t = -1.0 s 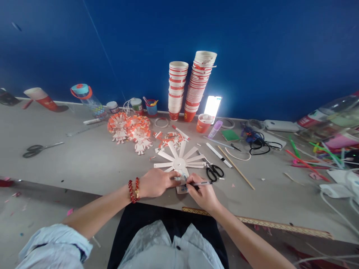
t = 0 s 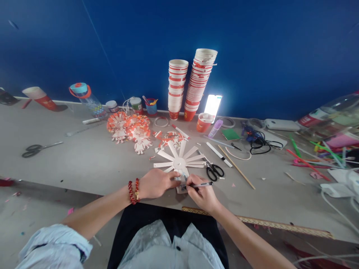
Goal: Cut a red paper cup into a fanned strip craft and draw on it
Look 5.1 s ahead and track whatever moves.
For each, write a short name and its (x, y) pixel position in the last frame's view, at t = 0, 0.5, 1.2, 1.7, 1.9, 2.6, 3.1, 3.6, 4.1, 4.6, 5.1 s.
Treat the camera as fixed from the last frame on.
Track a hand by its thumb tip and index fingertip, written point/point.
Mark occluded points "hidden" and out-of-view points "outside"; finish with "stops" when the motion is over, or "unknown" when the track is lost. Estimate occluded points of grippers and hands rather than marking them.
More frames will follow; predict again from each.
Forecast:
black and clear pen: (199, 185) (199, 185) (199, 185) (207, 182) (205, 182) (206, 188) (204, 200) (202, 201) stops
right hand: (190, 186)/(190, 190) (190, 186)/(190, 190) (190, 187)/(191, 191) (194, 183)/(192, 188) (194, 183)/(192, 187) (194, 181)/(188, 177) (194, 188)/(186, 180) (193, 189)/(185, 180) stops

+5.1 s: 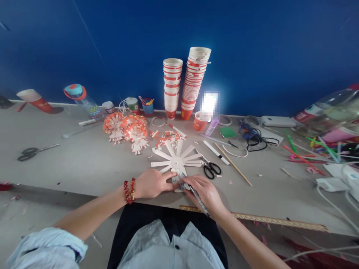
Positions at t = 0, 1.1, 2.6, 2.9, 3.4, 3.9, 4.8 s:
black and clear pen: (199, 200) (201, 184) (198, 188) (198, 188) (199, 188) (199, 188) (208, 181)
right hand: (188, 187)/(180, 181) (188, 186)/(187, 186) (189, 188)/(186, 189) (189, 189)/(186, 190) (189, 190)/(187, 191) (188, 190)/(185, 191) (190, 182)/(189, 184)

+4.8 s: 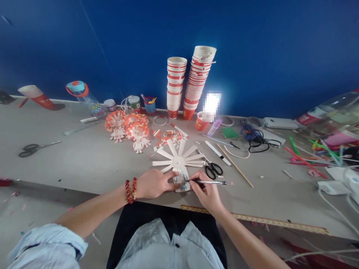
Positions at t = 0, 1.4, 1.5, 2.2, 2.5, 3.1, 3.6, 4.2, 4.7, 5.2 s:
black and clear pen: (210, 182) (208, 195) (208, 195) (201, 198) (198, 197) (199, 197) (198, 200) (201, 197) stops
small blue-white paper figure template: (181, 179) (182, 180) (182, 180) (180, 179) (180, 179) (181, 180) (179, 177) (148, 157) stops
left hand: (169, 187)/(182, 185) (167, 184)/(182, 181) (166, 184)/(181, 178) (167, 180)/(172, 178) (175, 178)/(173, 173) (172, 175)/(173, 173) (174, 177)/(175, 169) (142, 156)/(142, 151) (171, 180)/(174, 175) (172, 183)/(176, 176)
right hand: (192, 182)/(191, 184) (194, 184)/(188, 180) (194, 184)/(188, 180) (193, 184)/(188, 175) (191, 184)/(186, 176) (192, 185)/(186, 177) (190, 186)/(184, 180) (192, 184)/(189, 176) (193, 183)/(189, 175) (192, 182)/(187, 173)

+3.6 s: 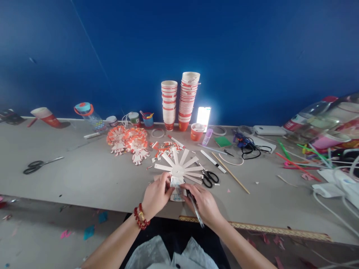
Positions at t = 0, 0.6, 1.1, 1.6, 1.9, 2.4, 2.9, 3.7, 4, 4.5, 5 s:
small blue-white paper figure template: (176, 186) (146, 168) (145, 167) (145, 167) (145, 167) (145, 167) (145, 167) (147, 167) (146, 168) (146, 170) (147, 172)
left hand: (171, 186)/(172, 178) (141, 166)/(140, 162) (168, 190)/(172, 184) (170, 193)/(173, 185) (171, 193)/(173, 188) (156, 180)/(156, 179) (141, 160)/(147, 158) (145, 161)/(147, 162) (145, 161)/(146, 163) (155, 179)/(160, 177) (165, 195)/(175, 191)
right hand: (186, 195)/(181, 188) (189, 192)/(185, 184) (189, 192)/(185, 183) stops

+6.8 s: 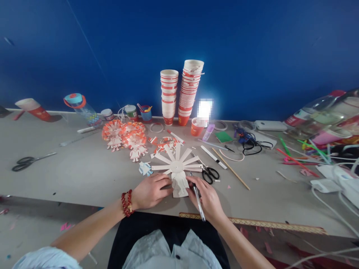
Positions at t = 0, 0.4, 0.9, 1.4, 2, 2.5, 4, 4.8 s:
small blue-white paper figure template: (145, 169) (145, 169) (145, 169) (145, 169) (143, 163) (180, 184) stops
left hand: (167, 193)/(175, 191) (168, 193)/(175, 191) (168, 193)/(176, 191) (142, 163)/(144, 157) (139, 158)/(139, 158) (178, 174)/(181, 172) (179, 206)/(183, 187) (179, 205)/(183, 187)

